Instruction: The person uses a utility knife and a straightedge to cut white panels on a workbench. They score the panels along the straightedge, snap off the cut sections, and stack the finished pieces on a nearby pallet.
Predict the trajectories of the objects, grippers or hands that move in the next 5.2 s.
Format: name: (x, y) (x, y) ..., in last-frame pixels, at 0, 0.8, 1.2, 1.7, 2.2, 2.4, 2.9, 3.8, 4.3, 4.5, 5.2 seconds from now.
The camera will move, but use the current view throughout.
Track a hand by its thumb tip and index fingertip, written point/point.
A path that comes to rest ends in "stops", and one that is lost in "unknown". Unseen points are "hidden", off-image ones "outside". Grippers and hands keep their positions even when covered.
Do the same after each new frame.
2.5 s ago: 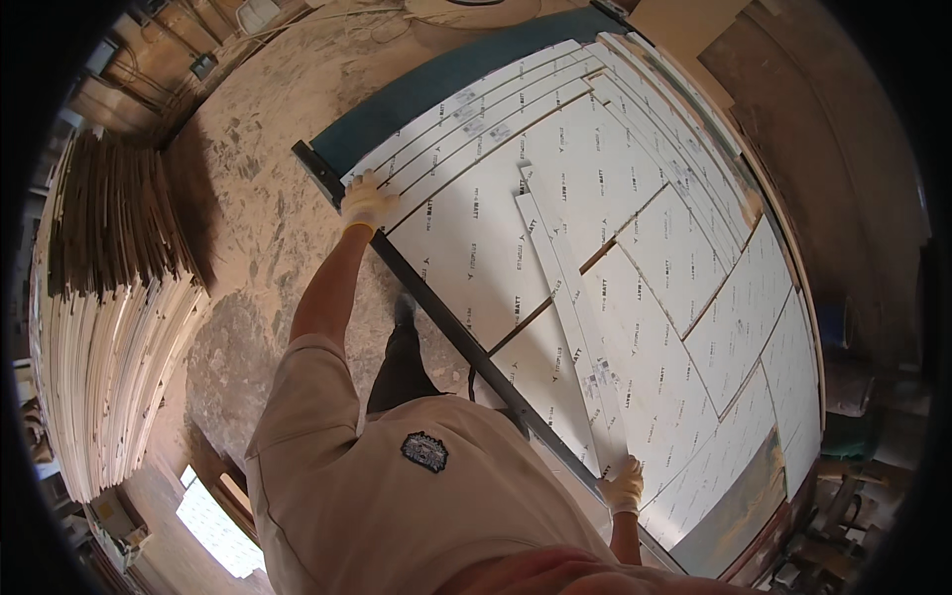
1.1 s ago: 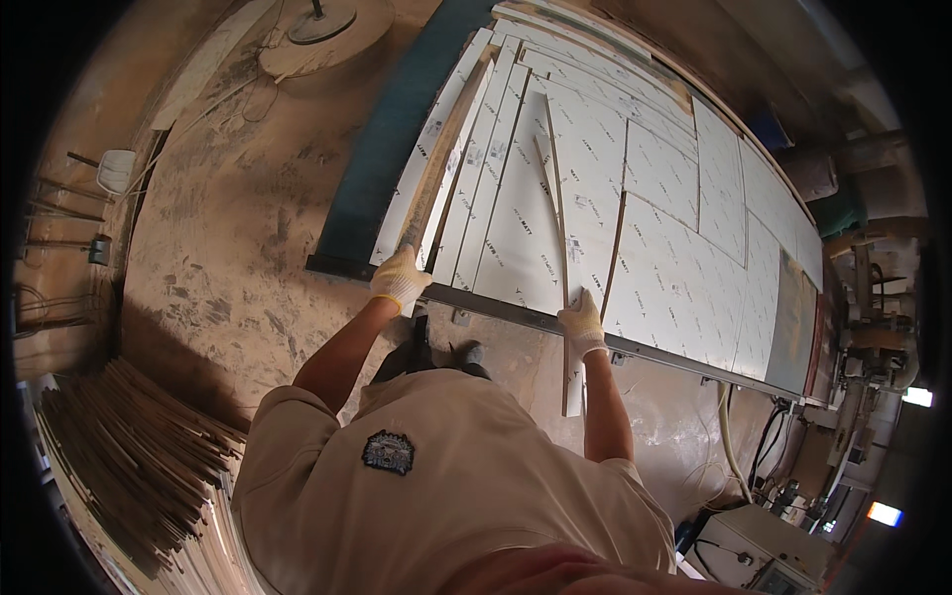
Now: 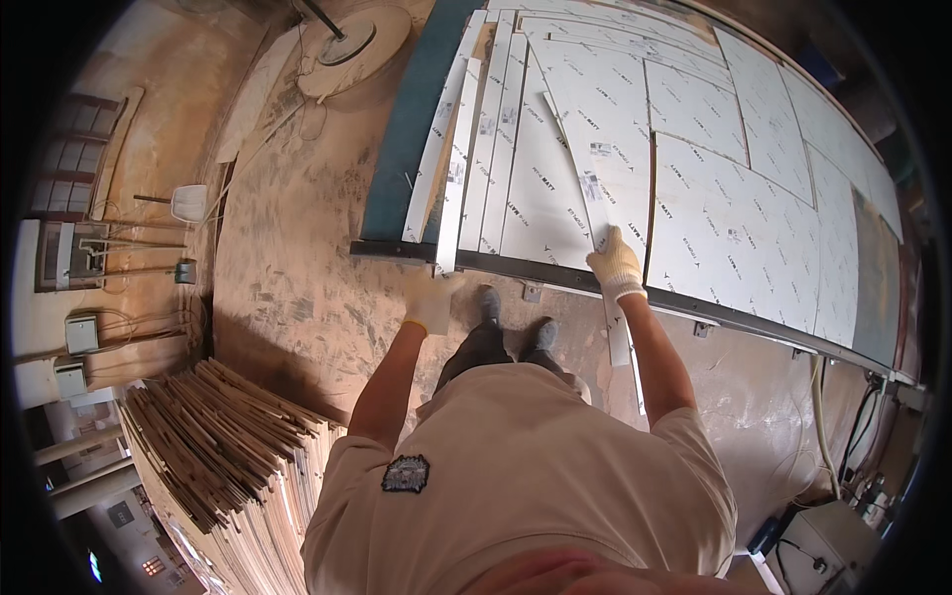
bundle of several narrow white strips: (597, 216) (530, 145) (497, 127) (495, 134) (498, 168) (498, 284) (440, 505) (370, 569) outside outside outside
pair of narrow white strips: (454, 156) (438, 108) (418, 132) (423, 135) (414, 128) (408, 151) (480, 255) outside outside outside outside
left hand: (454, 280)/(444, 274) (434, 214)/(422, 209) (409, 232)/(411, 227) (410, 243)/(412, 236) (403, 228)/(405, 228) (403, 216)/(404, 226) (507, 246)/(493, 263) (524, 589)/(535, 585) outside outside outside
right hand: (594, 255)/(610, 234) (524, 201)/(540, 204) (486, 164)/(503, 159) (482, 168)/(500, 161) (491, 214)/(508, 205) (493, 307)/(509, 299) (418, 494)/(431, 495) (370, 532)/(364, 529) (372, 582)/(368, 578) outside outside

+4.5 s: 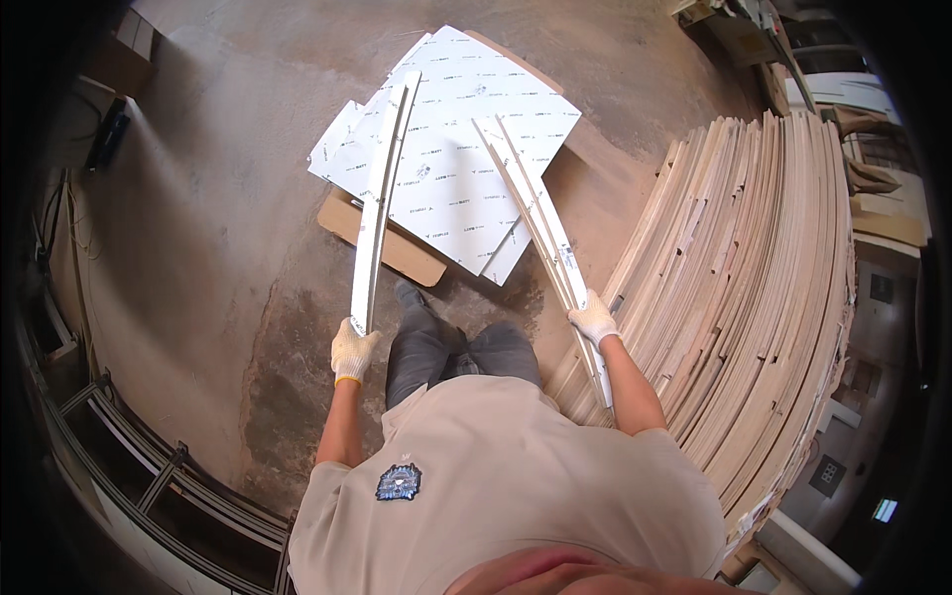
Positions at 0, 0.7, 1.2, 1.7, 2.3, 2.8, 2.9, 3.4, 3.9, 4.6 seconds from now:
bundle of several narrow white strips: (550, 242) (499, 131) (509, 125) (517, 107) (516, 113) (504, 123) (503, 123) (491, 117) stops
pair of narrow white strips: (379, 193) (422, 167) (471, 132) (494, 130) (487, 151) (490, 152) (490, 150) (480, 135) stops
left hand: (377, 335)/(356, 328) (502, 266)/(480, 271) (543, 210)/(521, 219) (578, 172)/(554, 179) (546, 199)/(549, 207) (558, 202)/(551, 212) (564, 209)/(558, 219) (497, 380)/(501, 381) (518, 440)/(520, 435) (483, 416)/(487, 418)
right hand: (569, 311)/(581, 298) (530, 156)/(534, 147) (526, 138)/(526, 123) (529, 127)/(527, 113) (526, 120)/(530, 96) (517, 131)/(510, 114) (520, 127)/(515, 112) (629, 251)/(624, 246) (531, 297)/(528, 293) (578, 238)/(576, 243)

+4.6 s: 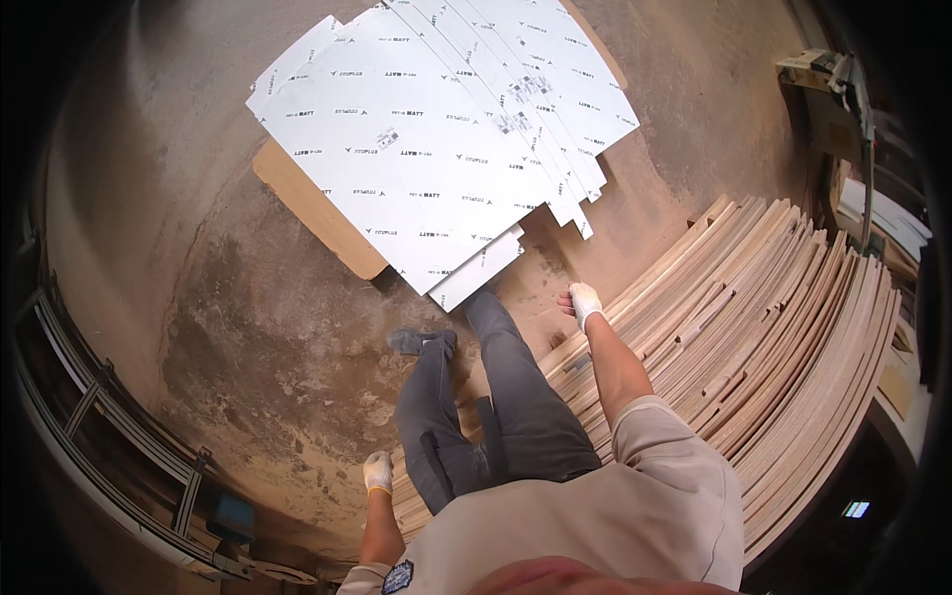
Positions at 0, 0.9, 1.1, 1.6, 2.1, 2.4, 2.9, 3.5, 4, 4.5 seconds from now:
left hand: (384, 453)/(389, 454) (376, 450)/(376, 450) (379, 464)/(380, 467) (362, 461)/(369, 461) (285, 486)/(291, 485) (240, 497)/(249, 492) (197, 537)/(205, 538) (192, 542)/(203, 549) (195, 554)/(198, 551) (185, 544)/(187, 540)
right hand: (568, 282)/(564, 284) (580, 265)/(579, 264) (574, 304)/(571, 303) (356, 359)/(362, 344) (184, 336)/(190, 335) (107, 405)/(109, 398) (124, 487)/(127, 484) (136, 524)/(136, 523) stops

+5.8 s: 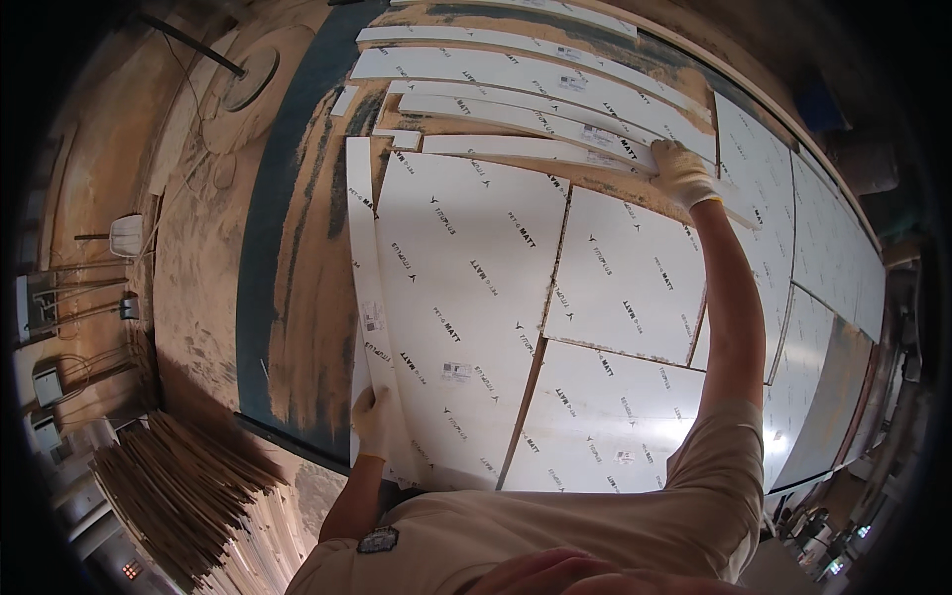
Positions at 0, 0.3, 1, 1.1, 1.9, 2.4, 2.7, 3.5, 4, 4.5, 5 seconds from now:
single narrow white strip: (370, 297) (365, 322) (524, 560) (505, 583) outside outside outside outside outside outside outside
bundle of three white strips: (588, 137) (715, 280) outside outside outside outside outside outside stops
left hand: (383, 389)/(386, 385) (383, 381)/(388, 387) (458, 536)/(465, 523) (458, 567)/(473, 553) outside outside outside outside outside outside outside
right hand: (658, 177)/(660, 156) (741, 343)/(757, 327) outside (372, 594)/outside (305, 577)/(300, 573) outside/(291, 592) outside outside outside outside outside

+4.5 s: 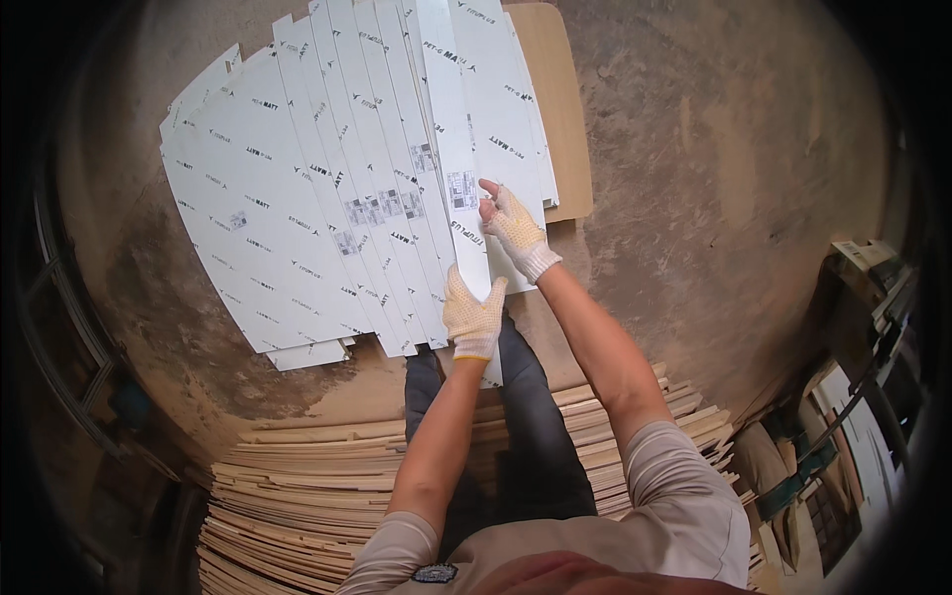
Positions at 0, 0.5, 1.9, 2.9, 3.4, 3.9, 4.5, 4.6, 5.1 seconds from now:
single narrow white strip: (461, 178) (427, 145) stops
white rectangular printed panel: (69, 410) (69, 410) (69, 410) (69, 410) (70, 412) (70, 414) (36, 385) hidden (29, 290)
left hand: (501, 283)/(456, 266) (386, 436)/(383, 438) (205, 449)/(212, 449) (91, 422)/(95, 424) (92, 418)/(96, 421) (96, 437)/(97, 431) (53, 374)/(58, 367) (51, 369)/(56, 362) unknown
right hand: (486, 199)/(486, 180) (477, 162)/(477, 148) (144, 332)/(153, 325) (64, 377)/(62, 375) (67, 388)/(62, 380) (64, 400)/(62, 389) unknown

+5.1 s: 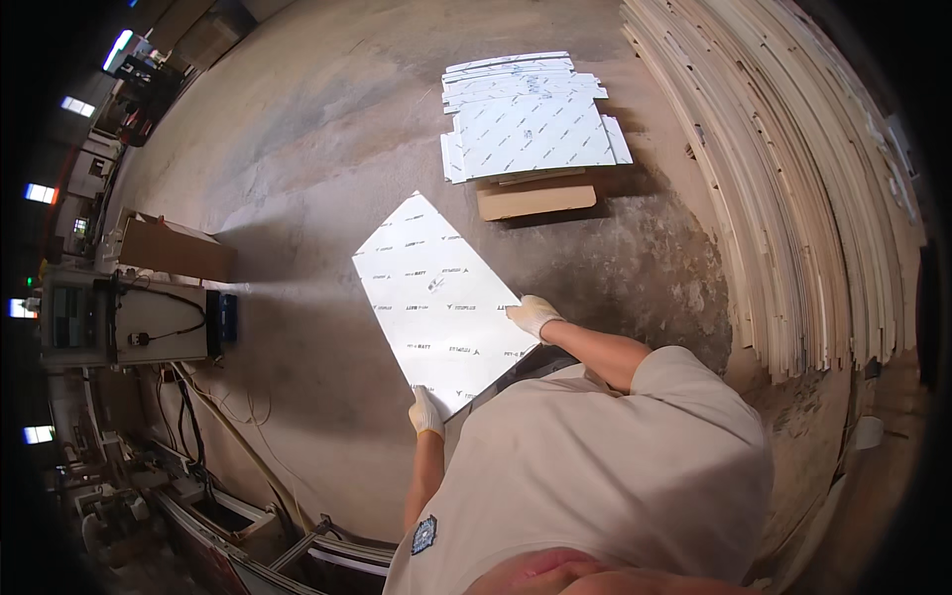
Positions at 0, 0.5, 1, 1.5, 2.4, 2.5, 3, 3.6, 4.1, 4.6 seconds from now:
white rectangular printed panel: (440, 302) (541, 162) (537, 134) (547, 137) (547, 137) (547, 137) hidden hidden hidden hidden
left hand: (417, 384)/(431, 394) (486, 141)/(469, 153) (495, 105)/(482, 110) (421, 136)/(419, 137) (442, 253)/(441, 243) (464, 286)/(463, 275) (496, 587)/(502, 581) outside outside outside
right hand: (509, 311)/(522, 313) (543, 218)/(538, 231) (509, 164)/(506, 177) (408, 208)/(404, 211) (414, 394)/(423, 394) (424, 424)/(435, 425) (346, 552)/(349, 549) outside outside/(314, 583) outside

